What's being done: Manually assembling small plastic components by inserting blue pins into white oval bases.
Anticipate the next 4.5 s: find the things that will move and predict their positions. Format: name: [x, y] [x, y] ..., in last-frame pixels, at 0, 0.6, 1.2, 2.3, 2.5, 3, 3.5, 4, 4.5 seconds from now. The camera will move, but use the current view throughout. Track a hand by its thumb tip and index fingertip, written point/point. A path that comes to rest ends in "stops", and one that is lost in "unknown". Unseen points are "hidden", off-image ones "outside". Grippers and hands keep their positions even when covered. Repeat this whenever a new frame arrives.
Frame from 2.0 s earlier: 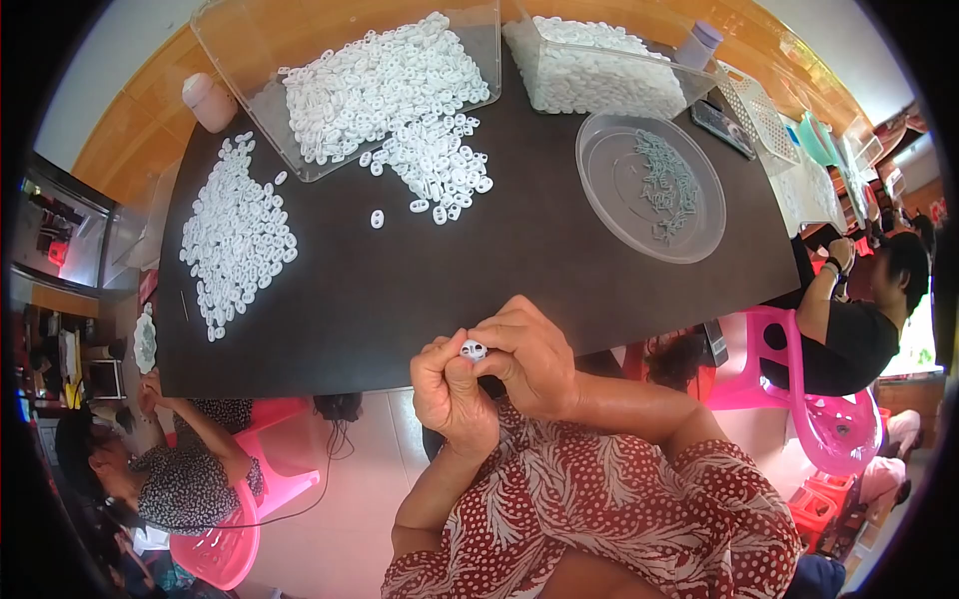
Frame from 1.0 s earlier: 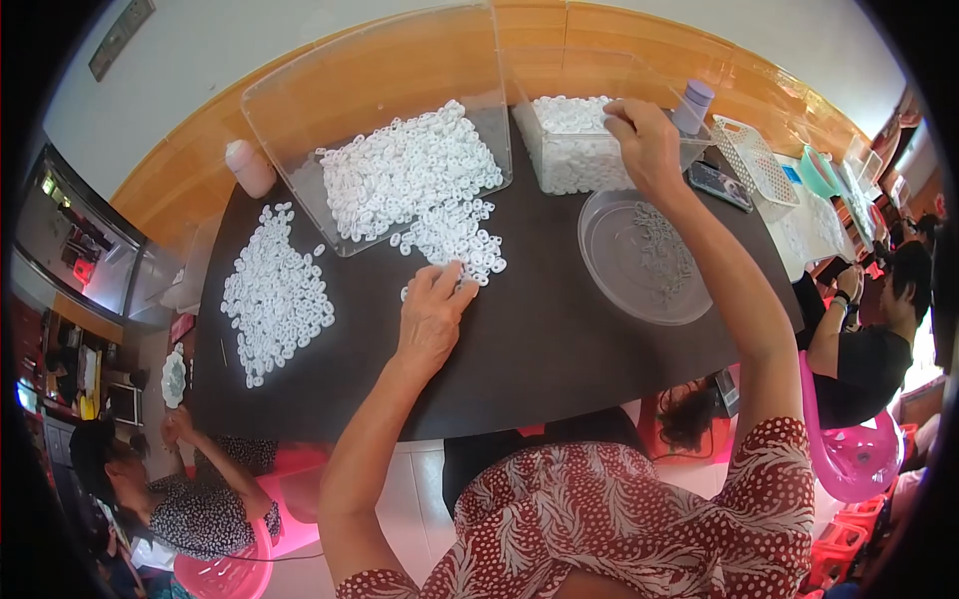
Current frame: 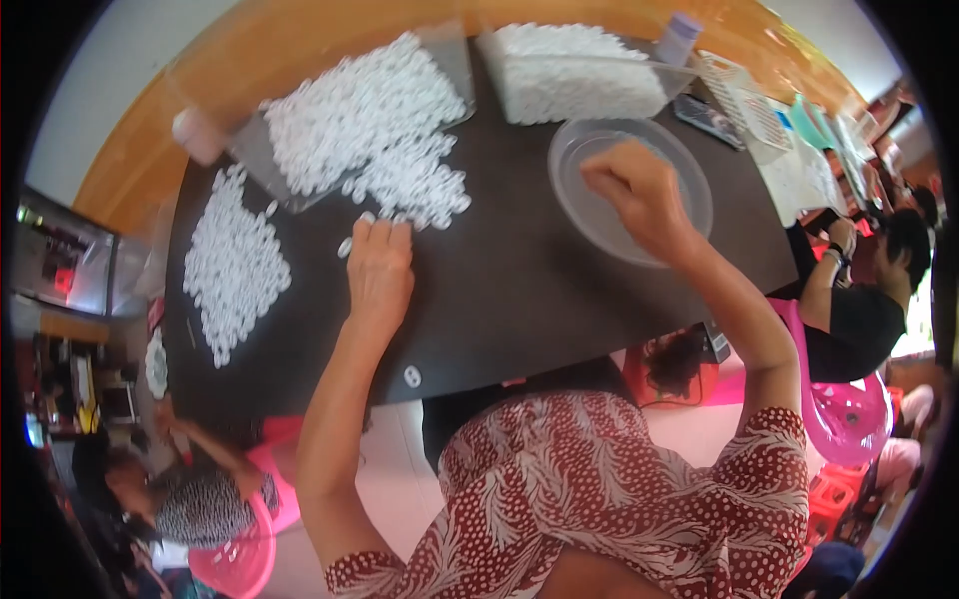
white oval base: hidden [372, 358] [451, 352] [475, 332] [472, 342] [468, 346] [462, 346] [445, 347] [413, 343]
white oval base: [412, 376] [412, 376] [412, 376] [412, 376] [412, 376] [412, 376] [412, 376] [412, 376] [430, 293]
small blue pin: hidden hidden hidden hidden [483, 343] [478, 344] [469, 345] [451, 347] [422, 339]
left hand: [394, 250]/[404, 236] [362, 356]/[363, 349] [445, 348]/[442, 345] [475, 335]/[475, 327] [471, 343]/[473, 337] [470, 349]/[472, 343] [463, 348]/[463, 342] [449, 351]/[448, 341] [415, 348]/[410, 329]
right hand: [597, 179]/[594, 171] [429, 384]/[416, 367] [626, 206]/[621, 199] [521, 311]/[517, 305] [491, 344]/[486, 336] [483, 345]/[483, 336] [476, 343]/[476, 334] [459, 344]/[455, 334] [435, 289]/[422, 287]

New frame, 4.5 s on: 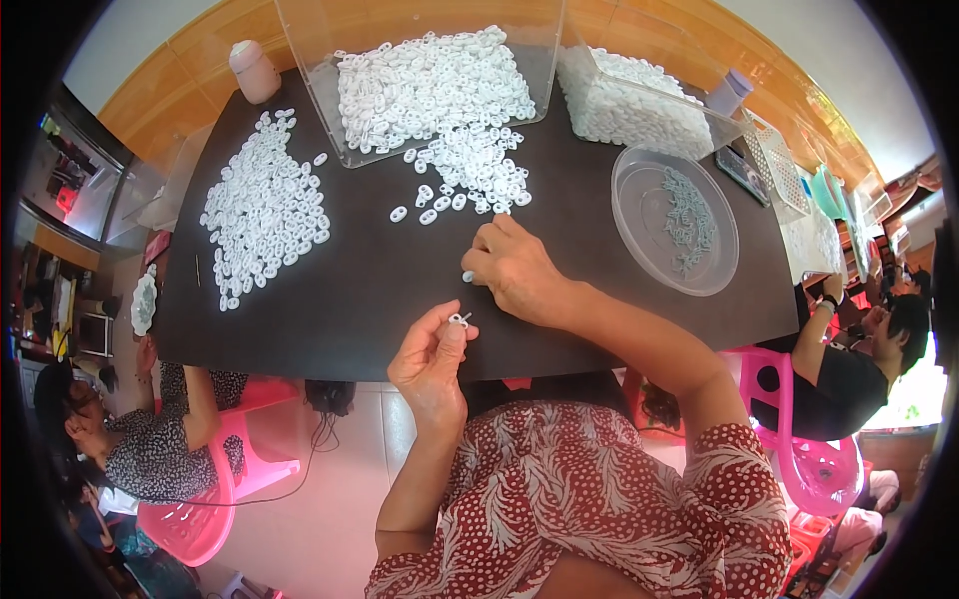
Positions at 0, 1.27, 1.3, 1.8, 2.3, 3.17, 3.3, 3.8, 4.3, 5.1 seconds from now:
white oval base: [456, 319] [481, 328] [481, 328] [480, 325] [480, 323] [489, 320] [491, 320] [493, 327] [490, 336] [492, 350]
white oval base: [468, 276] [489, 308] [489, 307] [485, 315] [485, 318] [490, 315] [492, 315] [494, 323] [492, 332] [491, 344]
small blue pin: [466, 316] [486, 321] [485, 321] hidden hidden hidden hidden hidden hidden hidden
left hand: [458, 323]/[453, 304] [483, 328]/[479, 315] [483, 328]/[479, 315] [481, 327]/[471, 310] [485, 326]/[474, 301] [478, 317]/[480, 304] [478, 318]/[479, 304] [482, 327]/[479, 304] [478, 338]/[477, 321] [476, 357]/[478, 331]
right hand: [479, 271]/[468, 266] [499, 309]/[493, 301] [499, 309]/[493, 301] [496, 313]/[489, 307] [498, 321]/[486, 306] [495, 332]/[498, 298] [495, 333]/[501, 300] [497, 340]/[504, 308] [492, 349]/[499, 317] [487, 360]/[498, 329]

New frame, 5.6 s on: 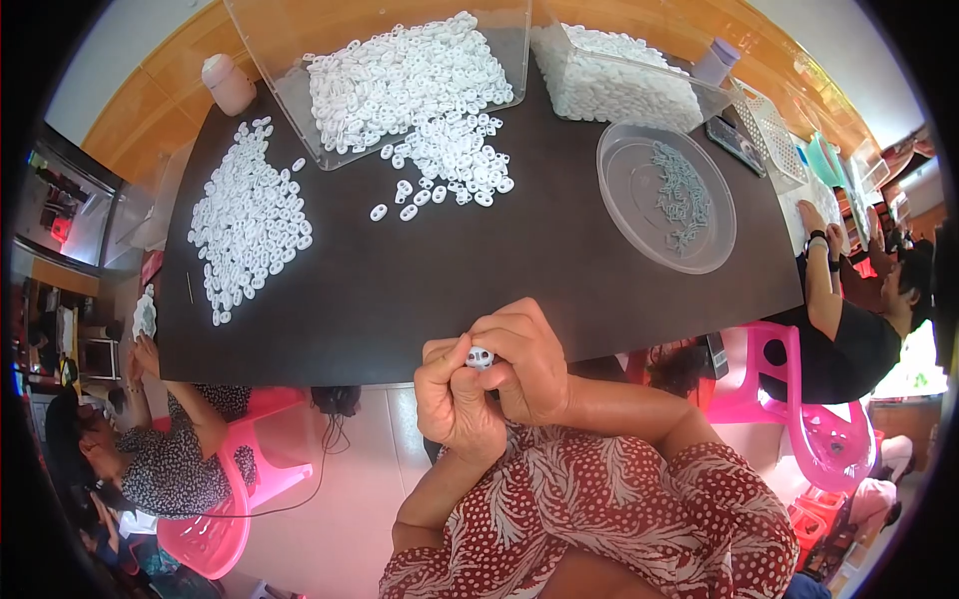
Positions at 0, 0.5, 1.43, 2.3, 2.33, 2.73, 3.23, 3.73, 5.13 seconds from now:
white oval base: [479, 359] [478, 350] [653, 32] hidden hidden hidden hidden hidden hidden
white oval base: [479, 356] [478, 350] [653, 32] hidden hidden hidden hidden hidden hidden
white oval base: hidden hidden hidden [416, 244] [422, 248] [485, 303] [499, 313] [504, 305] [493, 321]
left hand: [471, 371]/[465, 345] [480, 356]/[473, 342] [389, 199]/[384, 202] [420, 252]/[419, 232] [427, 256]/[425, 236] [483, 295]/[479, 286] [493, 305]/[489, 291] [496, 298]/[501, 293] [491, 320]/[488, 313]
right hand: [473, 377]/[481, 337] [476, 358]/[481, 336] [661, 41]/[664, 41] [652, 207]/[650, 204] [650, 204]/[648, 201] [660, 203]/[657, 200] [634, 178]/[630, 173] [610, 235]/[611, 227] [516, 317]/[516, 303]

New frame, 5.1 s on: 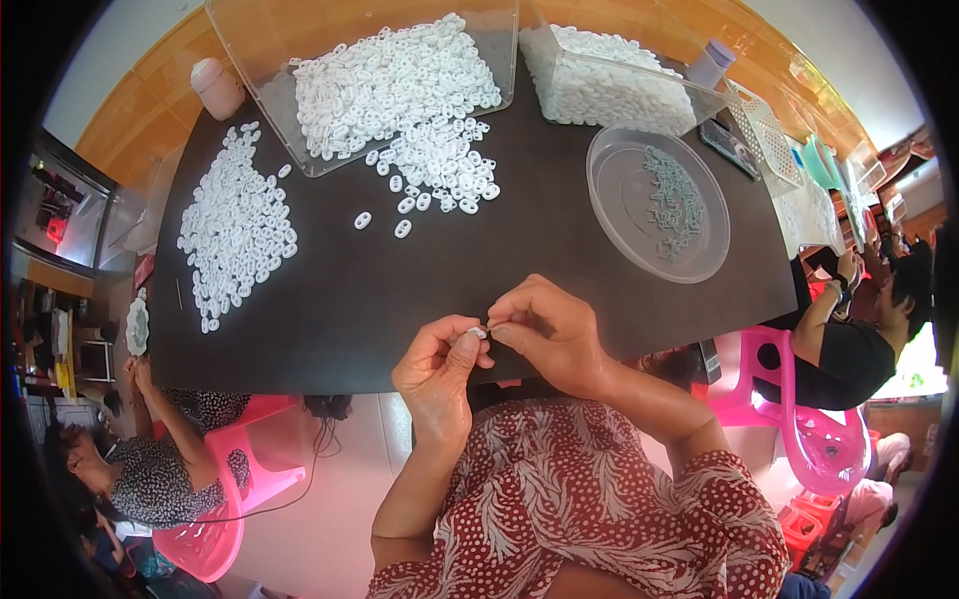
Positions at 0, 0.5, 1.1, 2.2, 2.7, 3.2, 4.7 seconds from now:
white oval base: [477, 332] [476, 330] [470, 323] [408, 321] [395, 321] [363, 327] [448, 314]
small blue pin: [489, 329] [482, 328] [475, 324] [415, 318] [400, 317] [367, 320] [453, 310]
white oval base: [403, 228] [403, 228] [403, 228] [408, 260] [389, 282] [390, 297] [459, 299]
left hand: [474, 331]/[472, 324] [475, 332]/[471, 326] [467, 326]/[465, 319] [405, 322]/[405, 308] [390, 321]/[387, 307] [357, 326]/[354, 313] [441, 311]/[446, 309]
right hand: [500, 328]/[501, 314] [493, 330]/[492, 318] [486, 323]/[487, 316] [435, 256]/[419, 251] [428, 271]/[419, 262] [409, 286]/[386, 280] [472, 292]/[468, 285]

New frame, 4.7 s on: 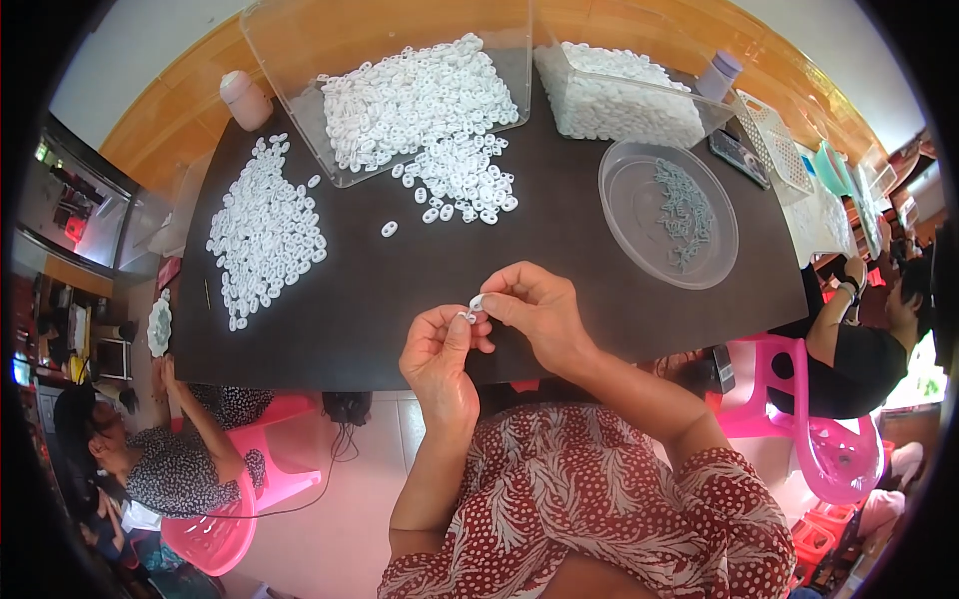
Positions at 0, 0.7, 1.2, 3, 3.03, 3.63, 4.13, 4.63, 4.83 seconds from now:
white oval base: [468, 316] [489, 314] [485, 316] [485, 328] [485, 329] [484, 339] [484, 345] [500, 313] [574, 161]
small blue pin: [472, 313] [495, 306] [488, 310] hidden hidden hidden hidden hidden hidden
white oval base: [478, 301] [506, 293] [491, 297] [487, 318] [487, 319] [483, 330] [483, 340] [503, 311] [578, 158]
left hand: [461, 313]/[466, 311] [488, 313]/[483, 299] [484, 319]/[479, 306] [472, 330]/[473, 311] [470, 331]/[473, 311] [468, 345]/[470, 323] [472, 352]/[475, 337] [481, 330]/[479, 303] [437, 302]/[439, 283]
right hand: [490, 296]/[486, 290] [516, 290]/[514, 282] [505, 296]/[503, 288] [492, 335]/[494, 311] [491, 336]/[492, 310] [480, 353]/[490, 317] [480, 353]/[489, 327] [512, 312]/[516, 300] [590, 164]/[593, 154]

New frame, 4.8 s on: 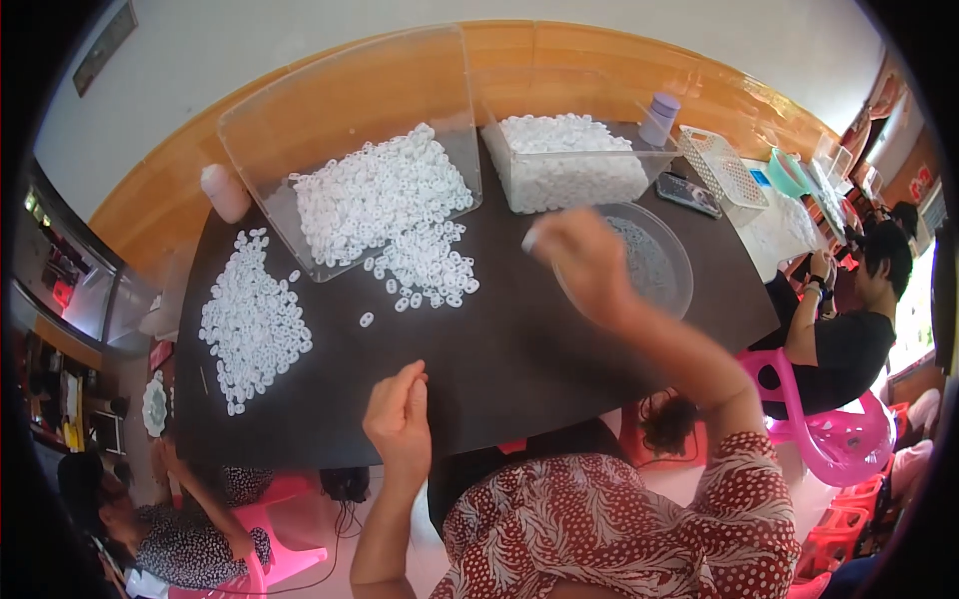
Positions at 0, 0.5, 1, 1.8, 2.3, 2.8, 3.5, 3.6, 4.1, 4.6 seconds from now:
white oval base: hidden hidden hidden hidden hidden hidden [524, 398] [522, 396] [515, 372] [499, 381]
left hand: [421, 378]/[421, 362] [444, 275]/[444, 252] [436, 318]/[446, 288] [470, 344]/[481, 321] [472, 343]/[478, 333] [507, 370]/[502, 365] [522, 394]/[517, 390] [519, 394]/[516, 390] [511, 373]/[512, 364] [497, 381]/[500, 373]
right hand: [545, 240]/[547, 230] [580, 147]/[577, 129] [612, 233]/[611, 217] [648, 270]/[645, 262] [627, 313]/[628, 303] [617, 302]/[615, 294] [624, 308]/[625, 303] [620, 310]/[624, 306] [616, 315]/[617, 308] [519, 380]/[519, 372]

